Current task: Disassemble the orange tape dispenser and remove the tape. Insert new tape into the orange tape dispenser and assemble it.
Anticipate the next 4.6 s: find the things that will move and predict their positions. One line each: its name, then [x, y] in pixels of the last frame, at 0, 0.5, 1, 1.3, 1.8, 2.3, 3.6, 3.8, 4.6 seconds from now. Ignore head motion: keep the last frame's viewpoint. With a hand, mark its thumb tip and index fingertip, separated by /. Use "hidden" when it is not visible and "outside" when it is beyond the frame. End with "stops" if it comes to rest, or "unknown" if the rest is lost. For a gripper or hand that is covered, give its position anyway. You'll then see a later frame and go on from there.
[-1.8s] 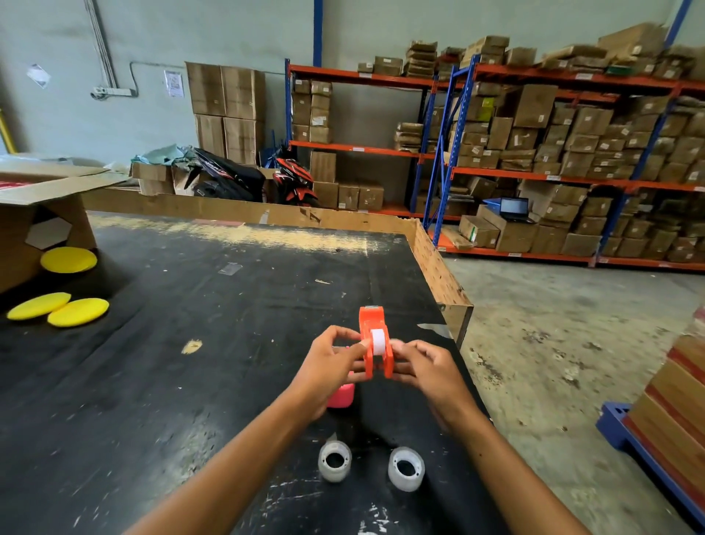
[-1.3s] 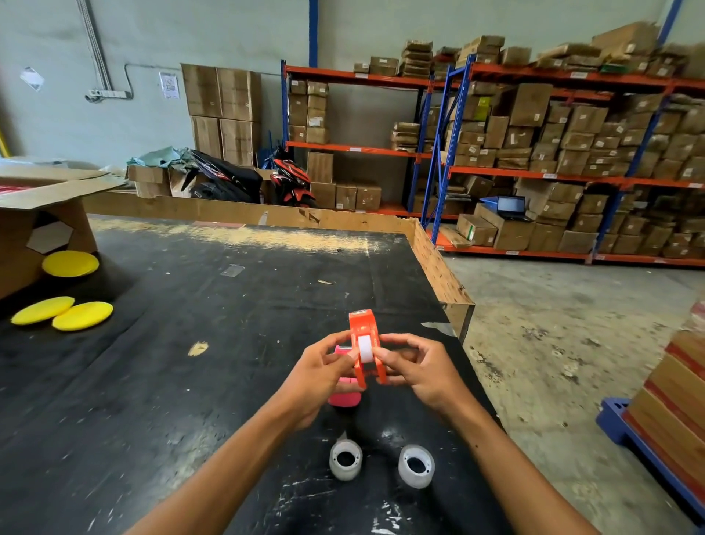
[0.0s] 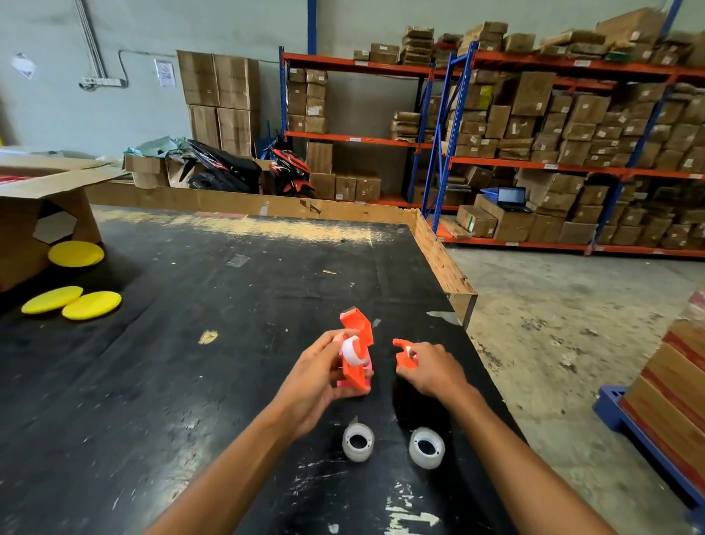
orange tape dispenser body: [356, 351] [373, 357] [363, 369] [364, 375] [370, 379] [363, 376] [325, 351] [321, 348] [289, 362]
orange dispenser side cover: [405, 354] [407, 359] [410, 369] [410, 369] [410, 369] [410, 369] [345, 333] [331, 333] [282, 377]
empty white tape core: [352, 351] [377, 354] [440, 406] [466, 442] stops
clear tape roll: [426, 448] [426, 448] [426, 448] [426, 448] [414, 425] [377, 382] [329, 358] [327, 357] [295, 373]
left hand: [348, 336]/[365, 339] [367, 347]/[385, 340] [354, 361]/[371, 354] [352, 367]/[369, 357] [358, 371]/[370, 361] [359, 370]/[363, 357] [318, 347]/[326, 351] [315, 345]/[324, 355] [281, 359]/[300, 344]
right hand: [399, 366]/[407, 356] [367, 363]/[370, 350] [428, 412]/[439, 406] [460, 454]/[465, 436] [408, 439]/[406, 402] [383, 406]/[376, 356] [346, 348]/[350, 322] [339, 353]/[343, 324] [297, 381]/[313, 343]

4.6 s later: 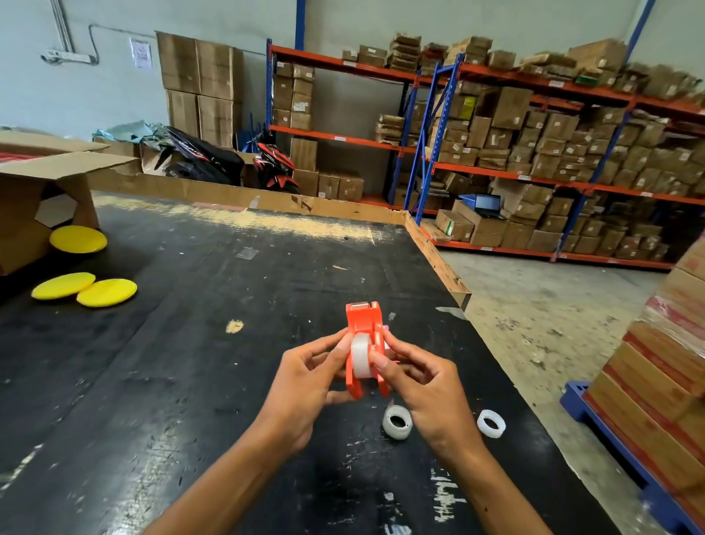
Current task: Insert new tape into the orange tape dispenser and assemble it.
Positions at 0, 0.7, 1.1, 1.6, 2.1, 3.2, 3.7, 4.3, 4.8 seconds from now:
orange tape dispenser body: [360, 344] [359, 336] [368, 345] [378, 341] [411, 339] [448, 353] [447, 360] [445, 335] [432, 340]
orange dispenser side cover: [380, 353] [377, 345] [378, 365] [394, 358] [429, 357] [473, 359] [468, 366] [463, 344] [445, 351]
clear tape roll: [361, 355] [360, 350] [360, 358] [378, 354] [413, 354] [452, 364] [449, 370] [451, 338] [436, 343]
left hand: [352, 341]/[363, 329] [351, 338]/[367, 326] [354, 344]/[369, 327] [368, 342]/[377, 329] [409, 336]/[403, 317] [445, 347]/[454, 335] [441, 350]/[454, 340] [439, 330]/[448, 340] [425, 352]/[435, 362]
right hand: [374, 360]/[378, 328] [371, 357]/[366, 331] [380, 351]/[383, 313] [390, 337]/[388, 316] [416, 326]/[408, 325] [435, 312]/[424, 318] [442, 309]/[432, 319] [461, 326]/[448, 322] [439, 326]/[439, 350]

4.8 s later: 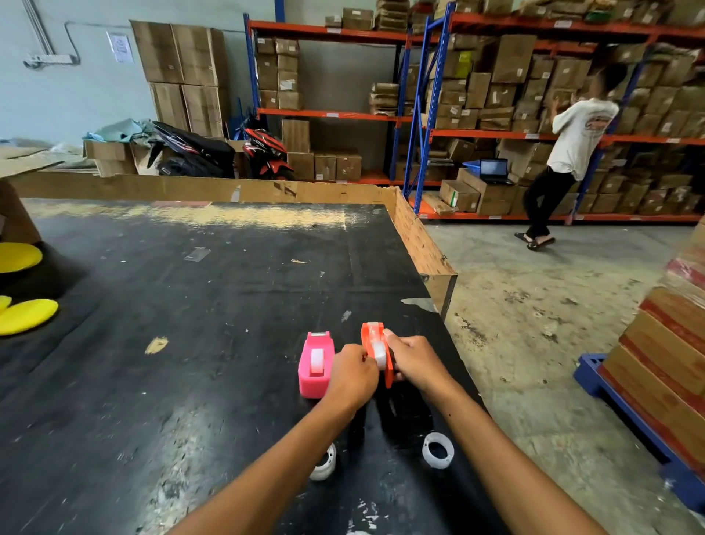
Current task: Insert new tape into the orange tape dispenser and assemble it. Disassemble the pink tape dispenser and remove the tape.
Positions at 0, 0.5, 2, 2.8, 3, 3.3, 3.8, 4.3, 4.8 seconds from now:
pink tape dispenser: [316, 366] [316, 366] [240, 363] [288, 369] [284, 364] stops
empty white tape core: [317, 361] hidden [259, 353] [306, 361] [293, 369] [272, 387] [287, 419] [346, 435] hidden
small clear plastic spindle: hidden hidden [257, 352] [305, 362] [290, 371] [288, 381] [283, 401] [278, 424] [246, 435]
left hand: [366, 363]/[378, 374] [343, 357]/[362, 358] [237, 367]/[233, 340] [273, 358]/[276, 368] [279, 358]/[288, 374] [268, 380]/[281, 380] [275, 416]/[294, 412] [274, 418]/[280, 414] [238, 430]/[245, 423]
right hand: [385, 330]/[382, 360] [385, 325]/[391, 353] [246, 366]/[256, 347] [291, 372]/[299, 361] [288, 383]/[279, 355] [258, 394]/[250, 362] [275, 439]/[277, 408] [340, 448]/[334, 414] [308, 454]/[335, 438]

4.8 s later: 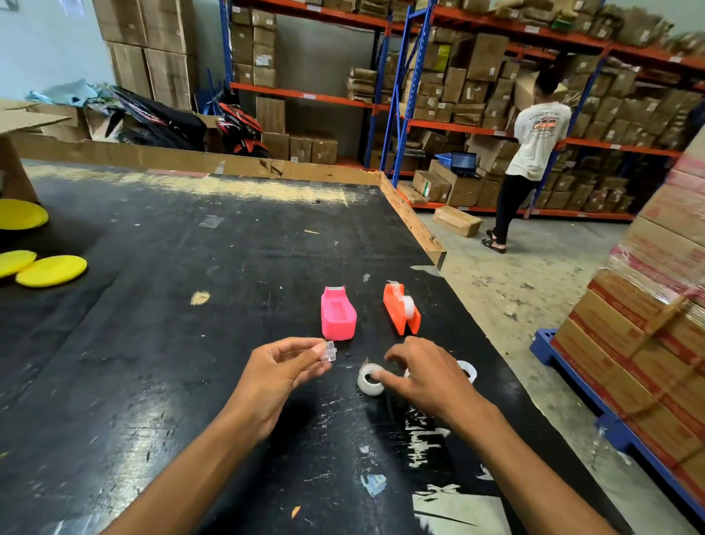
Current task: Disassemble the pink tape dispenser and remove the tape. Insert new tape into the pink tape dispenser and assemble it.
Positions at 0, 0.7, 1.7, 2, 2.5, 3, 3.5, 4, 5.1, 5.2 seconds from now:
clear tape roll: [371, 378] [342, 348] [340, 330] [347, 295] [338, 295] [339, 305] [340, 307] [338, 309] [344, 308] [344, 308]
left hand: [323, 347]/[327, 343] [328, 348]/[334, 337] [335, 326]/[352, 335] [326, 303]/[336, 296] [327, 307]/[324, 303] stops
right hand: [373, 371]/[387, 362] [345, 368]/[339, 332] [336, 349]/[336, 319] [338, 309]/[342, 291] [330, 309]/[332, 288] [336, 303]/[333, 298] [334, 308]/[333, 301] [333, 296]/[336, 305] [335, 280]/[337, 283] [334, 283]/[336, 285]

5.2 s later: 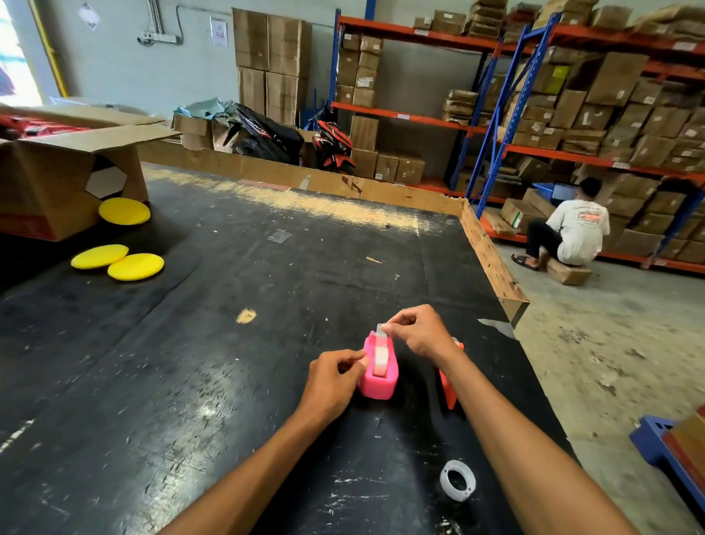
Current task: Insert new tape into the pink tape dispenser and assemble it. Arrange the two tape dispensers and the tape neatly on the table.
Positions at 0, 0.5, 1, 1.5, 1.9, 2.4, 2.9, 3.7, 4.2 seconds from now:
empty white tape core: hidden hidden hidden hidden hidden [526, 496] [505, 481] [314, 382] [317, 381]
empty white tape core: [457, 480] [457, 480] [457, 480] [457, 480] [457, 480] [458, 477] [432, 463] [271, 368] [274, 369]
left hand: [363, 360]/[366, 349] [363, 360]/[365, 348] [363, 360]/[367, 348] [372, 361]/[374, 352] [374, 360]/[373, 344] [490, 492]/[484, 441] [453, 479]/[449, 459] [275, 375]/[276, 369] [285, 381]/[279, 348]
right hand: [381, 328]/[383, 331] [381, 335]/[382, 339] [379, 324]/[382, 343] [398, 345]/[399, 361] [423, 350]/[423, 369] [511, 474]/[518, 448] [490, 477]/[510, 468] [319, 381]/[330, 390] [312, 386]/[329, 372]

